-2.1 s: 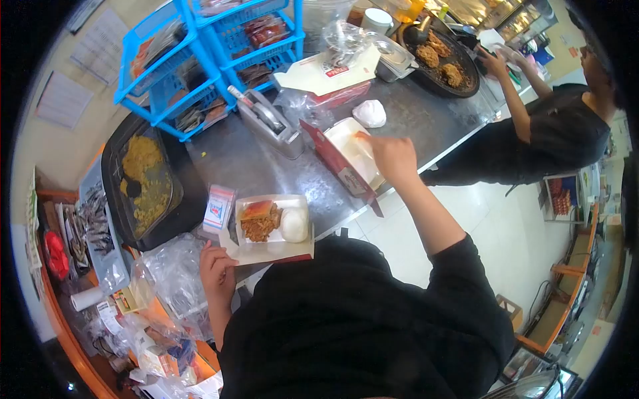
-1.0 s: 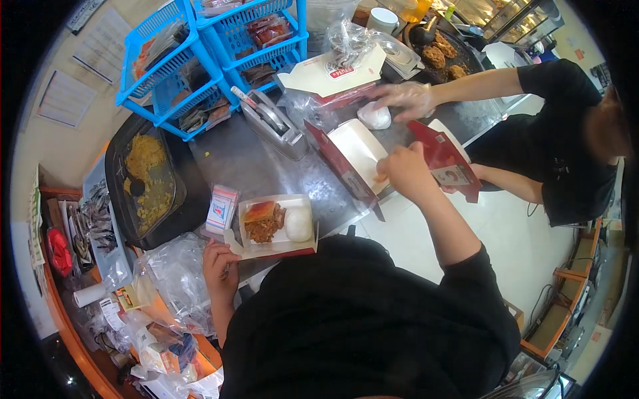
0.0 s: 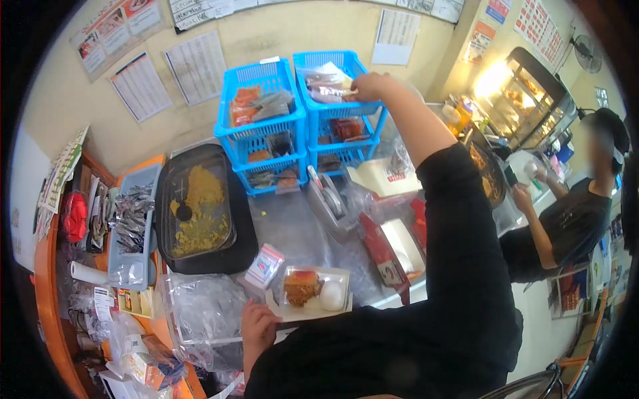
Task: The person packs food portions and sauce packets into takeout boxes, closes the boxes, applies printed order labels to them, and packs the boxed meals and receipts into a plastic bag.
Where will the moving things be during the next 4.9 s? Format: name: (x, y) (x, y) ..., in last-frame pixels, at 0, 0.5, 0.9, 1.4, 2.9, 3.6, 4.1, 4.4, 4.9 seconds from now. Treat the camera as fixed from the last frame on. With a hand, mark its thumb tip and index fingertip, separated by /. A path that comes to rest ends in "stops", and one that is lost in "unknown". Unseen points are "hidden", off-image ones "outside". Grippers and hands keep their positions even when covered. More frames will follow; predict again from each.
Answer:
black mesh food cover: (204, 209) (204, 209) (204, 209) (204, 209) (204, 209) (204, 209) (204, 212) (206, 211) (168, 184)
red takeout box: (315, 293) (314, 290) (314, 289) (313, 291) (312, 290) (315, 290) (299, 289) stops
orange sauce packet: hidden (347, 94) (358, 90) (434, 104) (496, 221) hidden hidden hidden hidden
left hand: (275, 321)/(278, 320) (278, 317)/(280, 314) (277, 317)/(280, 315) (277, 318)/(281, 316) (280, 316)/(283, 315) (285, 310)/(283, 302) (143, 278)/(133, 269) (171, 260)/(177, 262) (124, 244)/(136, 238)
right hand: (346, 101)/(356, 92) (345, 107)/(356, 104) (366, 94)/(364, 86) (447, 104)/(450, 104) (502, 218)/(502, 219) (351, 274)/(342, 270) (254, 236)/(254, 237) (259, 237)/(258, 239) (219, 181)/(209, 189)

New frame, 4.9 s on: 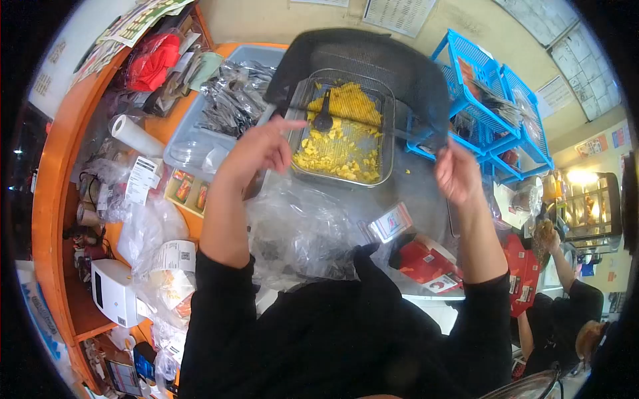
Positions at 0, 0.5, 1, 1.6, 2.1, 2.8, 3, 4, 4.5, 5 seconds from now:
black measuring scoop: (323, 121) (323, 121) (323, 121) (337, 107) (335, 107) (352, 150) (352, 161) (403, 155) (455, 252) (439, 253)
black mesh food cover: (357, 90) (387, 31) (375, 65) stops
left hand: (285, 130)/(300, 130) (443, 226)/(472, 171) (344, 193)/(359, 170) (319, 205)/(320, 175) (318, 204)/(320, 175) (319, 204)/(321, 175) (319, 204)/(322, 175) (418, 260)/(434, 234) (407, 293)/(417, 296) (408, 290)/(420, 292)
right hand: (453, 140)/(447, 142) (470, 32)/(457, 21) (329, 112)/(322, 109) (347, 106)/(359, 108) (347, 120)/(349, 119) (377, 155)/(368, 154) (377, 163)/(368, 162) (427, 165)/(420, 163) (471, 263)/(470, 263) (455, 263)/(453, 263)

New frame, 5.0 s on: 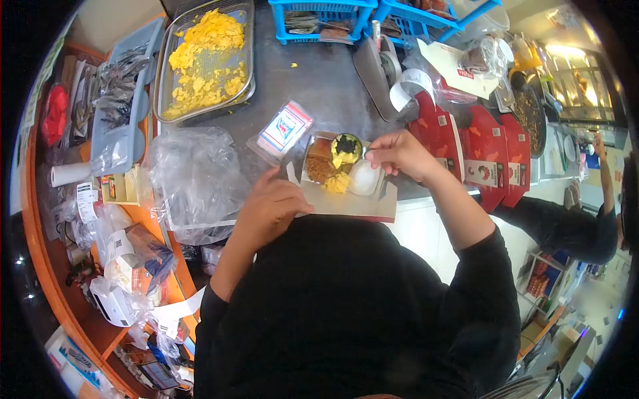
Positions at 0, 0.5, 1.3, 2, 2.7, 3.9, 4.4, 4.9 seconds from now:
black measuring scoop: (347, 148) (205, 66) (227, 88) (214, 63) (495, 158) (256, 40) (174, 53) (214, 69)
red takeout box: (435, 133) hidden hidden hidden (475, 165) (435, 166) hidden hidden
left hand: (295, 210)/(308, 209) (221, 136)/(203, 108) unknown
right hand: (367, 157)/(368, 157) (220, 67)/(221, 63) (244, 74)/(240, 75) (205, 74)/(241, 63) (500, 165)/(492, 178) (291, 47)/(283, 39) (188, 59)/(192, 59) (234, 57)/(231, 60)

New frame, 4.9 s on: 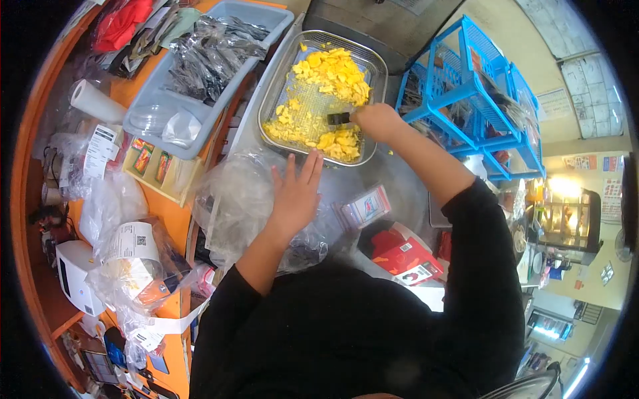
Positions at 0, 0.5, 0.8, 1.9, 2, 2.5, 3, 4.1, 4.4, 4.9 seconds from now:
black measuring scoop: (338, 119) (347, 149) (344, 149) (518, 270) (511, 270) (487, 265) (520, 257) (347, 88) (344, 115) (348, 143)
red takeout box: hidden hidden hidden (484, 282) (478, 280) (471, 276) (473, 263) stops
left hand: (317, 196)/(320, 157) (316, 194)/(321, 158) (318, 195)/(321, 158) (498, 283)/(514, 271) (498, 283)/(510, 274) (496, 273)/(500, 273) (492, 262)/(501, 256) (320, 190)/(326, 164) stops
right hand: (365, 124)/(358, 123) (368, 151)/(364, 150) (344, 163)/(360, 153) (523, 274)/(513, 278) (513, 278)/(505, 279) (482, 282)/(483, 275) (516, 271)/(514, 268) (348, 110)/(348, 109) (365, 123)/(362, 122) (370, 138)/(364, 137)

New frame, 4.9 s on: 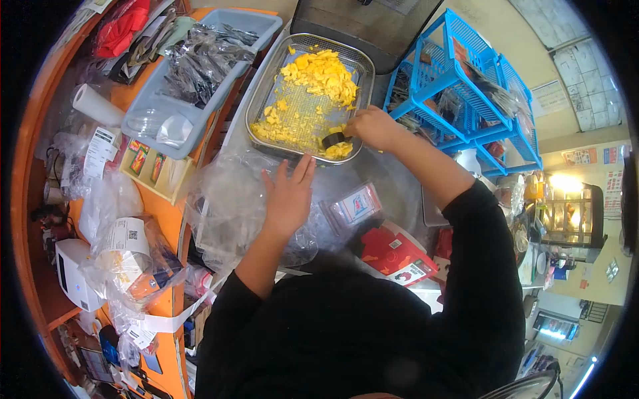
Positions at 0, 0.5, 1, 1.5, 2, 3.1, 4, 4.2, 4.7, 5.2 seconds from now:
black measuring scoop: (333, 141) (337, 143) (359, 117) (529, 261) (505, 280) (526, 246) (321, 144) (332, 145) (321, 129) (517, 221)
left hand: (307, 191)/(312, 159) (309, 192)/(312, 160) (324, 195)/(329, 164) (467, 268)/(484, 253) (507, 304)/(518, 296) (488, 261)/(503, 246) (257, 242)/(252, 220) (260, 234)/(256, 210) (295, 253)/(295, 230) (419, 274)/(432, 254)
right hand: (356, 134)/(350, 134) (338, 160)/(352, 142) (369, 126)/(384, 139) (534, 268)/(528, 275) (512, 290)/(507, 290) (530, 271)/(528, 265) (348, 144)/(347, 144) (358, 141)/(350, 139) (346, 135)/(346, 138) (528, 247)/(526, 239)

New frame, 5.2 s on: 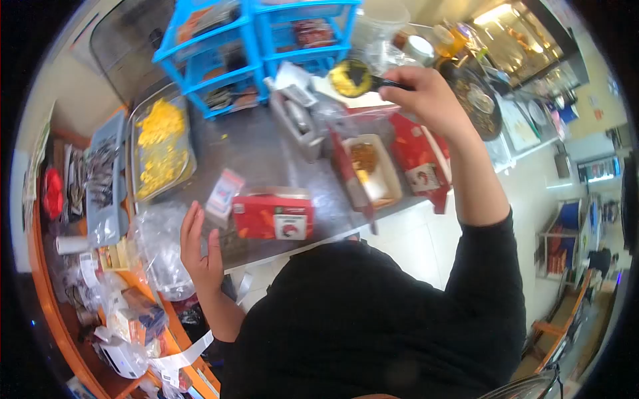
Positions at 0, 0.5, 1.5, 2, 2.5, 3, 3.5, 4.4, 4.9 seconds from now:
black measuring scoop: (352, 79) (433, 143) (415, 140) (407, 153) (325, 131) (186, 140) (149, 147) stops
black mesh food cover: (128, 48) (128, 48) (128, 48) (128, 48) (128, 48) (128, 48) (147, 44) (129, 145) (161, 156)
left hand: (212, 231)/(201, 208) (364, 182)/(369, 161) (406, 179)/(414, 159) (382, 185)/(386, 163) (285, 224)/(281, 203) (163, 257)/(148, 244) (154, 229)/(144, 217) (94, 219)/(103, 190) (155, 218)/(163, 211)
right hand: (383, 94)/(384, 86) (482, 159)/(479, 153) (463, 156)/(460, 153) (444, 163)/(444, 159) (389, 135)/(372, 128) (161, 137)/(162, 132) (150, 2)/outside (167, 155)/(144, 111) (418, 12)/(421, 20)

